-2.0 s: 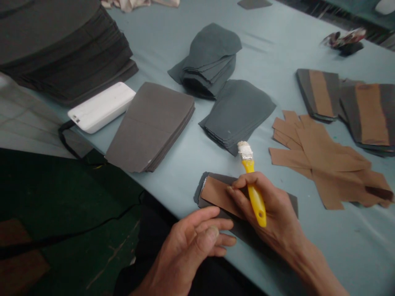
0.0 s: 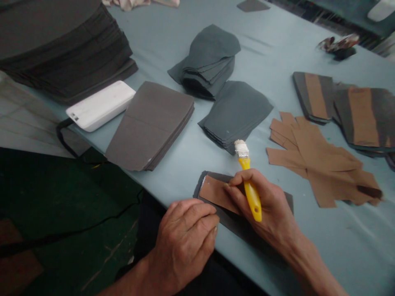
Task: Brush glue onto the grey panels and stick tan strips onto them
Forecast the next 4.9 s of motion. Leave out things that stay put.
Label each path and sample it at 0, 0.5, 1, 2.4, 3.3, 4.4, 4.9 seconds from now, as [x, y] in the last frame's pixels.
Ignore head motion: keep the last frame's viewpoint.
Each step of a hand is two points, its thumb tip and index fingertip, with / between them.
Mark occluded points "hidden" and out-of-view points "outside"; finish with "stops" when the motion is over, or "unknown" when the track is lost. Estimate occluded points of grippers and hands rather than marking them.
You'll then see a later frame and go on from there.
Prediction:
yellow-handled glue brush: [248, 179] [247, 180] [247, 180] [240, 180] [237, 177] stops
tan strip: [233, 201] [233, 202] [236, 203] [247, 208] stops
left hand: [211, 221]/[222, 223] [204, 210]/[215, 201] [207, 201]/[212, 194] [204, 203]/[209, 202] [204, 203]/[209, 193] [202, 205]/[205, 215] [201, 204]/[207, 199]
right hand: [230, 187]/[234, 191] [229, 189]/[231, 192] [229, 189]/[232, 193] [224, 192]/[223, 197] [220, 187]/[222, 190] stops

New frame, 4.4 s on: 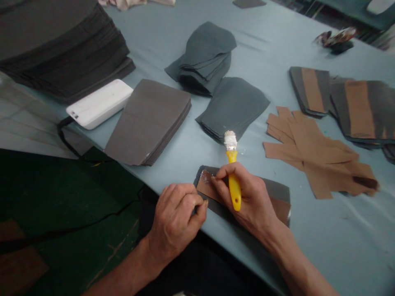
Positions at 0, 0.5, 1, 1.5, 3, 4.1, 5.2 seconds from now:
left hand: [199, 197]/[202, 207] [199, 196]/[204, 192] [201, 193]/[206, 195] [200, 195]/[206, 192] [199, 193]/[201, 194] [198, 194]/[200, 195] [203, 196]/[201, 185]

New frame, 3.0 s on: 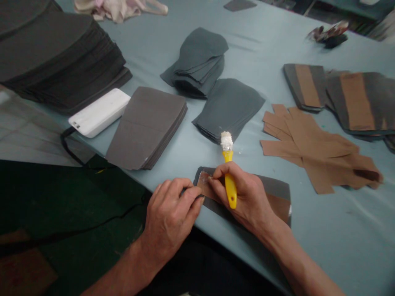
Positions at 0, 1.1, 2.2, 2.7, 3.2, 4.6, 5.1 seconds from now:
left hand: [198, 194]/[200, 195] [197, 195]/[199, 196] [202, 197]/[199, 186] [197, 191]/[198, 184] [195, 190]/[198, 184] [195, 182]/[197, 177] [196, 180]/[197, 178]

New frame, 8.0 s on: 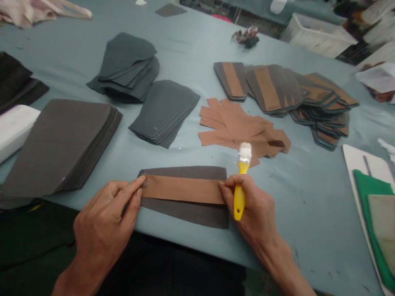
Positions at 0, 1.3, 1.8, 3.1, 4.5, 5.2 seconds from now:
yellow-handled glue brush: [241, 180] [224, 146] [221, 154] [218, 154] [216, 155] [199, 172]
tan strip: [185, 190] [177, 190] [176, 189] [188, 192] [178, 190] [171, 230]
grey tapered panel: [186, 195] [186, 195] [186, 195] [186, 195] [184, 198] [182, 227]
left hand: [137, 192]/[144, 177] [136, 192]/[144, 179] [136, 192]/[143, 178] [157, 172]/[163, 162] [121, 197]/[129, 193] [118, 242]/[142, 232]
right hand: [226, 186]/[226, 189] [210, 156]/[206, 156] [213, 165]/[207, 162] [211, 161]/[204, 161] [209, 163]/[202, 162] [194, 180]/[192, 186]

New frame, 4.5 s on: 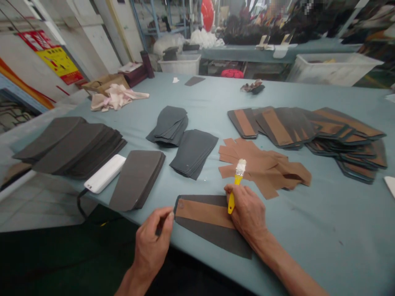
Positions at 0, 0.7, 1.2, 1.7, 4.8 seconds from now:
yellow-handled glue brush: [236, 186] [223, 199] [222, 198] [223, 195] [262, 107]
tan strip: [207, 214] [206, 245] [206, 243] [216, 233] [242, 122]
grey tapered panel: [212, 221] [212, 247] [211, 245] [220, 235] [244, 123]
left hand: [171, 214]/[175, 212] [171, 245]/[180, 247] [203, 239]/[200, 240] [207, 238]/[205, 235] unknown
right hand: [231, 192]/[225, 191] [219, 206]/[218, 211] [220, 205]/[215, 208] [222, 203]/[218, 205] [248, 110]/[254, 109]

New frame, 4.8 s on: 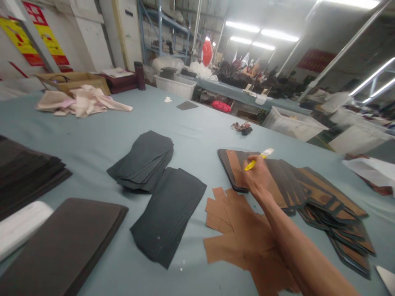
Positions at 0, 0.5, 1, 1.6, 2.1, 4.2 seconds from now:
yellow-handled glue brush: [259, 160] [184, 210] [164, 220] [199, 208] hidden hidden
dark teal fabric panel: [169, 212] [169, 212] [167, 209] [181, 202] outside outside
right hand: [244, 159]/[250, 158] [163, 231]/[170, 222] [149, 238]/[154, 232] [192, 208]/[197, 204] outside unknown

